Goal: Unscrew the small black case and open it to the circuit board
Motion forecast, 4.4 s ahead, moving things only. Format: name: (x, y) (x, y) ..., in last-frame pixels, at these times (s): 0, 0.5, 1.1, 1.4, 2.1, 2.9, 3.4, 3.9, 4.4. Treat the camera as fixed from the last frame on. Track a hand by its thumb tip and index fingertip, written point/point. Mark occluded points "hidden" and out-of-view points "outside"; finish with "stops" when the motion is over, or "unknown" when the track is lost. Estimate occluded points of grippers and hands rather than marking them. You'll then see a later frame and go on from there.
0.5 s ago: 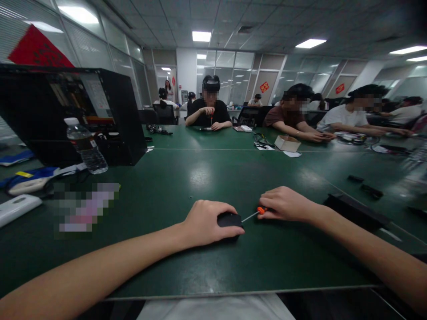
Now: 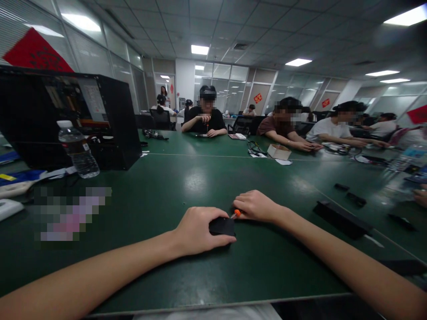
orange and black screwdriver: (238, 213) (242, 213) hidden hidden (229, 212) (226, 204) stops
black case base with green circuit board: (222, 231) (222, 232) (220, 229) (219, 228) (214, 225) (214, 225) (247, 179) (294, 189) (298, 189)
flat black case lid: (222, 225) (218, 223) (218, 220) (217, 217) (212, 201) (194, 192) (205, 195) (208, 199) (216, 207)
left hand: (236, 243)/(230, 221) (221, 238)/(221, 218) (224, 234)/(222, 215) (223, 232)/(221, 213) (220, 208)/(218, 203) (191, 187)/(200, 192) (203, 187)/(205, 195) (207, 194)/(210, 193) (219, 207)/(218, 203)
right hand: (232, 216)/(239, 211) (240, 215)/(242, 212) (237, 219)/(225, 211) (240, 215)/(226, 205) (234, 217)/(225, 210) (226, 215)/(220, 201) (247, 180)/(245, 168) (271, 170)/(275, 165) (226, 205)/(214, 202)

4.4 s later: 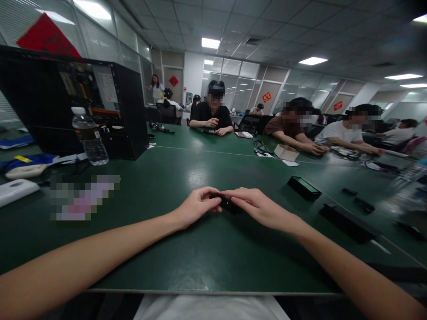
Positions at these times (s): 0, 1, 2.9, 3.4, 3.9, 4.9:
flat black case lid: (223, 199) (304, 185) (304, 186) (308, 186) stops
small black case with lid: (348, 223) (348, 223) (348, 223) (348, 223) (296, 226) (239, 217)
left hand: (226, 200)/(223, 197) (224, 203)/(222, 204) (226, 207)/(223, 207) (226, 207)/(222, 207) (229, 219)/(230, 207) (232, 221)/(232, 209)
right hand: (232, 199)/(220, 195) (303, 181)/(306, 182) (293, 178)/(295, 177) (327, 186)/(328, 188) (295, 232)/(282, 213) unknown

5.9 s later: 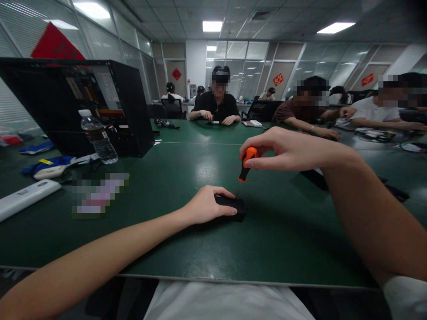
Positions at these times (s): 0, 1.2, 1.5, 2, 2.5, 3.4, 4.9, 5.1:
orange and black screwdriver: (243, 176) (238, 168) (237, 168) (235, 168) (234, 167) (237, 172) (244, 173) (239, 176)
left hand: (237, 213)/(236, 200) (237, 213)/(236, 200) (237, 213)/(237, 200) (237, 212)/(237, 200) (237, 213)/(238, 199) (237, 213)/(238, 199) (227, 217)/(228, 200) (229, 217)/(228, 202)
right hand: (245, 168)/(242, 166) (231, 154)/(244, 156) (229, 153)/(242, 156) (227, 152)/(236, 156) (224, 151)/(234, 156) (232, 159)/(234, 158) (240, 169)/(234, 169) (246, 173)/(230, 174)

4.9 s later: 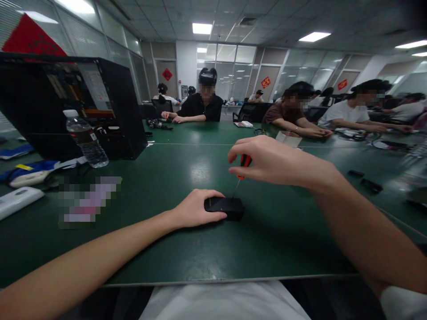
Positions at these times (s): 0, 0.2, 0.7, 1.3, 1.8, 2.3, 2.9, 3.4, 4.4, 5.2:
orange and black screwdriver: (242, 173) (238, 176) (238, 180) (237, 184) (237, 185) (236, 187) (236, 186) (235, 189) (229, 182) (229, 179)
right hand: (237, 170)/(232, 169) (244, 173)/(228, 174) (242, 176)/(228, 165) (241, 179)/(228, 173) (240, 181)/(228, 177) (239, 181)/(227, 179) (241, 181)/(229, 178) (241, 189)/(224, 185) (225, 190)/(220, 189) (228, 185)/(220, 180)

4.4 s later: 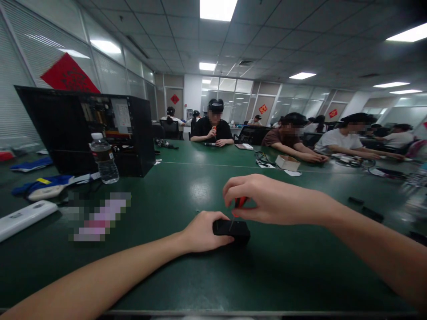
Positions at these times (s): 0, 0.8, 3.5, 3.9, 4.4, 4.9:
orange and black screwdriver: (238, 205) (237, 202) (244, 210) (239, 209) (241, 210) (276, 212)
left hand: (232, 242)/(230, 227) (232, 241)/(230, 227) (236, 311)/(248, 299) (231, 222)/(235, 214) (239, 240)/(236, 223) (237, 239)/(236, 226)
right hand: (234, 212)/(230, 211) (237, 208)/(229, 203) (243, 207)/(232, 207) (240, 213)/(229, 213) (232, 204)/(237, 204) (274, 195)/(293, 207)

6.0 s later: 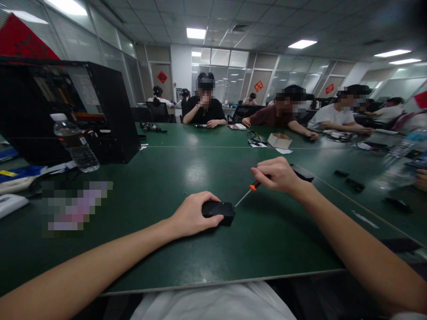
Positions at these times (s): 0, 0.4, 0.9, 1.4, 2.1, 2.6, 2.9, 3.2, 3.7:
orange and black screwdriver: (254, 187) (240, 196) (234, 193) (228, 190) (223, 194) (222, 195) (227, 194) (234, 190) (223, 192)
small black case with lid: (218, 212) (219, 212) (217, 210) (214, 205) (209, 205) (209, 206) (210, 206) (211, 205) (216, 208)
left hand: (222, 218)/(220, 205) (221, 218)/(221, 204) (220, 215)/(220, 201) (219, 209)/(219, 197) (209, 211)/(209, 199) (210, 212)/(208, 199) (211, 211)/(211, 198) (213, 211)/(212, 199) (215, 212)/(214, 200)
right hand: (251, 171)/(265, 182) (232, 182)/(242, 193) (229, 182)/(238, 191) (227, 189)/(234, 191) (229, 199)/(223, 194) (224, 200)/(219, 202) (229, 200)/(231, 199) (235, 196)/(237, 194) (230, 213)/(222, 196)

